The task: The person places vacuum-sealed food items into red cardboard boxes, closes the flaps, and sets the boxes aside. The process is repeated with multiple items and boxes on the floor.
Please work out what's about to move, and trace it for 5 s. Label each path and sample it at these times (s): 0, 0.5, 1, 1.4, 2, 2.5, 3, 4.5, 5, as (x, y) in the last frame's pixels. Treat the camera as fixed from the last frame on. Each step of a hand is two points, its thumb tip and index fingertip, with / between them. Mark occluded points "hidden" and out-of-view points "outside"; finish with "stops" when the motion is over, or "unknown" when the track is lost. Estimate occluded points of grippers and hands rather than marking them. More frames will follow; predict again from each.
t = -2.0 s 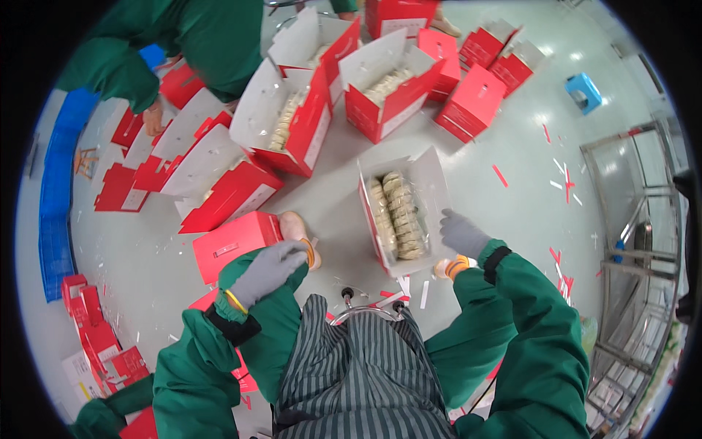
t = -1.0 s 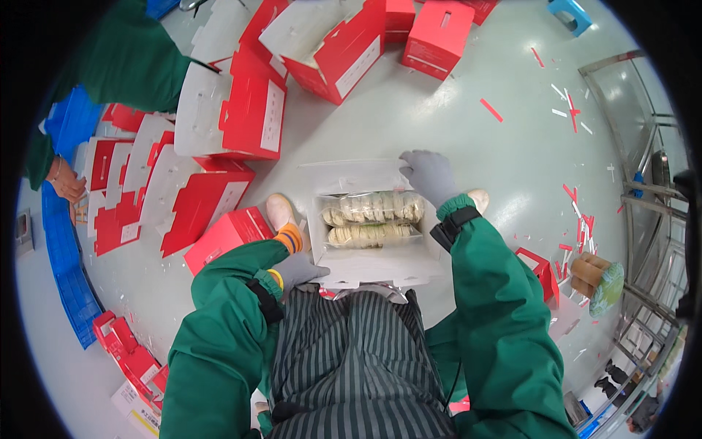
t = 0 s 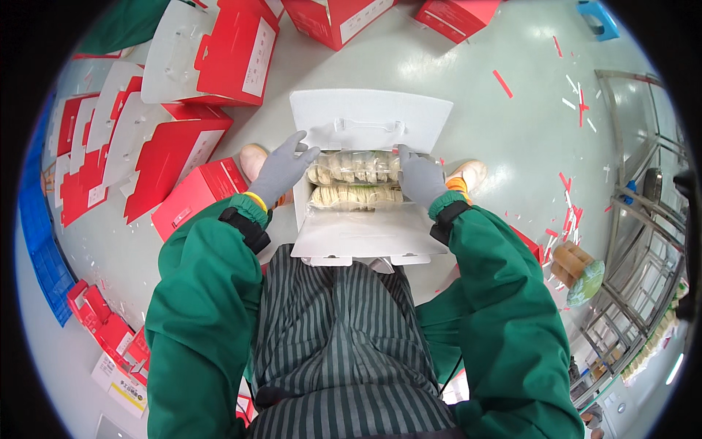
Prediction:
red cardboard gift box with food packs: (362, 181) (361, 188) (364, 193) (362, 195) (360, 194) (364, 195) (365, 197) (364, 186) (368, 183)
left hand: (318, 150)/(305, 135) (314, 154)/(308, 141) (314, 157)/(309, 146) (304, 140)/(293, 130) (304, 127)/(302, 129) (286, 148)/(275, 140) (329, 185)/(329, 185) (302, 182)/(304, 192) (319, 167)/(301, 187)
right hand: (405, 173)/(403, 147) (351, 177)/(342, 153) (359, 185)/(358, 159) (399, 175)/(409, 150) (396, 174)/(402, 149) (422, 172)/(425, 157) (411, 191)/(409, 183) (413, 181)/(421, 187) (414, 180)/(435, 165)

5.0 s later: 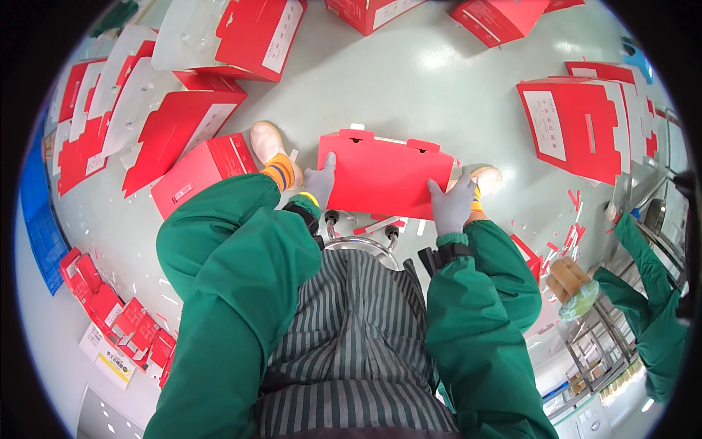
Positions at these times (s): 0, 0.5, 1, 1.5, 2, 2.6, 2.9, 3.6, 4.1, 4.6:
left hand: (334, 153)/(312, 171) (337, 154)/(318, 174) (340, 157)/(328, 166) (341, 160)/(325, 167) (340, 159)/(324, 169) (338, 157)/(327, 171) (339, 158)/(322, 175) (330, 156)/(318, 174) (346, 161)/(327, 175) (351, 153)/(324, 172)
right hand: (431, 180)/(455, 168) (394, 204)/(390, 187) (365, 149)/(370, 132) (356, 151)/(359, 139) (356, 147)/(358, 139) (368, 141)/(371, 139) (383, 167)/(391, 152) (422, 153)/(426, 141) (433, 155)/(433, 139) (427, 145)/(434, 135)

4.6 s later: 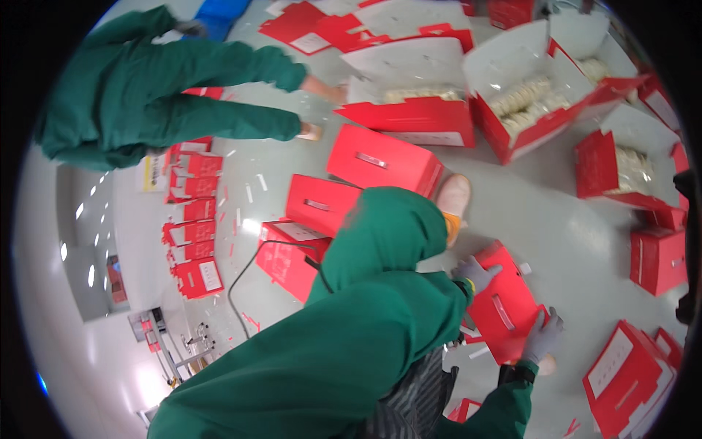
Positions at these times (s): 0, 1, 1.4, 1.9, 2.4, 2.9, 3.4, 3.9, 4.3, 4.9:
left hand: (499, 268)/(468, 256) (485, 257)/(459, 253) (486, 258)/(460, 253) (488, 260)/(460, 254) (488, 260)/(462, 253) (488, 260)/(460, 254) (486, 259)/(461, 253) (488, 258)/(464, 254) (490, 259)/(464, 256) (490, 267)/(459, 258)
right hand: (543, 312)/(552, 309) (540, 313)/(541, 311) (541, 301)/(539, 308) (530, 313)/(537, 311) (531, 315)/(536, 311) (534, 316)/(536, 311) (538, 324)/(540, 323) (539, 326)/(540, 324) (536, 317)/(543, 318) (519, 272)/(520, 266)

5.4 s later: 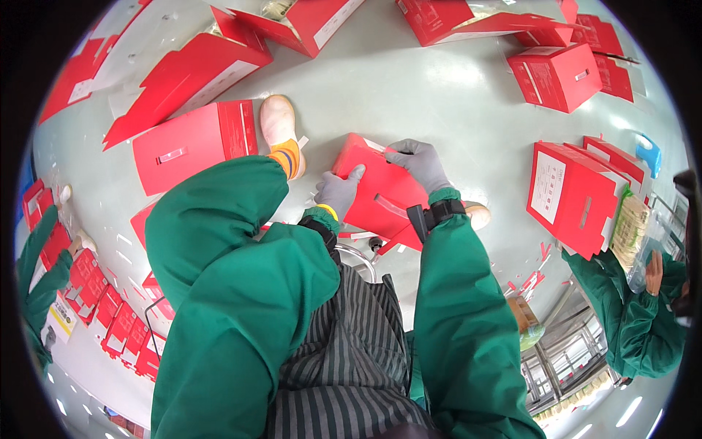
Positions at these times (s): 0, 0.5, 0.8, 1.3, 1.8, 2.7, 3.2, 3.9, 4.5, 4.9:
left hand: (362, 167)/(329, 177) (357, 168)/(325, 176) (347, 167)/(326, 172) (343, 163)/(323, 170) (344, 164)/(323, 171) (348, 166)/(325, 176) (345, 167)/(322, 176) (348, 165)/(322, 173) stops
right hand: (389, 156)/(389, 152) (388, 159)/(390, 156) (383, 173)/(384, 167) (440, 193)/(443, 180) (436, 193)/(436, 182) (433, 196)/(438, 183) (434, 187)/(439, 179) (443, 179)/(439, 180) (439, 188)/(439, 180) (438, 186)/(440, 177)

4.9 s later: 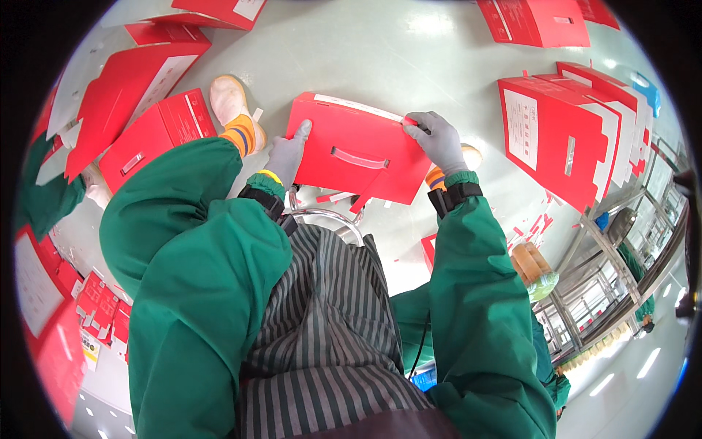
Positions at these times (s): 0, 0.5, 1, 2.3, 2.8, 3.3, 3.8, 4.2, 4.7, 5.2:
red cardboard gift box with food packs: (360, 148) (360, 148) (361, 148) (353, 147) (350, 149) (352, 150) (351, 152) (338, 132) (318, 95) (311, 94)
left hand: (307, 122)/(287, 140) (307, 123)/(288, 142) (308, 124)/(289, 143) (349, 145)/(360, 159) (348, 145)/(359, 157) (353, 146)/(366, 160) (353, 148)/(367, 162) (350, 131)/(348, 150) (302, 112)/(264, 98) (301, 118)/(256, 100)
right hand: (406, 128)/(409, 118) (409, 127)/(409, 121) (413, 124)/(409, 121) (402, 141)/(403, 141) (404, 138)/(406, 140) (401, 144)/(407, 146) (409, 148)/(408, 149) (388, 151)/(386, 150) (357, 143)/(352, 143) (350, 143)/(346, 142)

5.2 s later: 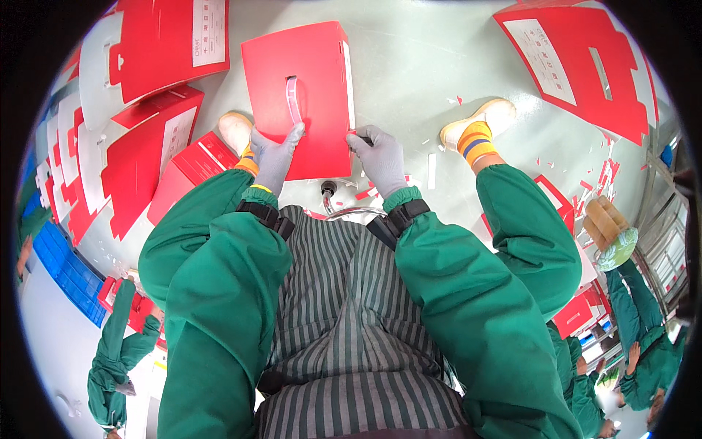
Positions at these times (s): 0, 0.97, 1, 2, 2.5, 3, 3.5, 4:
red cardboard gift box with food packs: (299, 103) (303, 101) (304, 101) (529, 101) (597, 362) (466, 299) hidden hidden
left hand: (301, 128)/(258, 126) (310, 128)/(262, 124) (308, 127)/(264, 124) (189, 176)/(210, 153) (199, 152)/(227, 128) (145, 167)/(172, 129) (137, 221)/(152, 213) (216, 222)/(226, 215)
right hand: (352, 136)/(352, 136) (339, 151)/(349, 142) (339, 151)/(348, 142) (551, 80)/(530, 86) (604, 379)/(605, 367) (485, 311)/(482, 307) (529, 295)/(532, 285) (231, 190)/(214, 160)

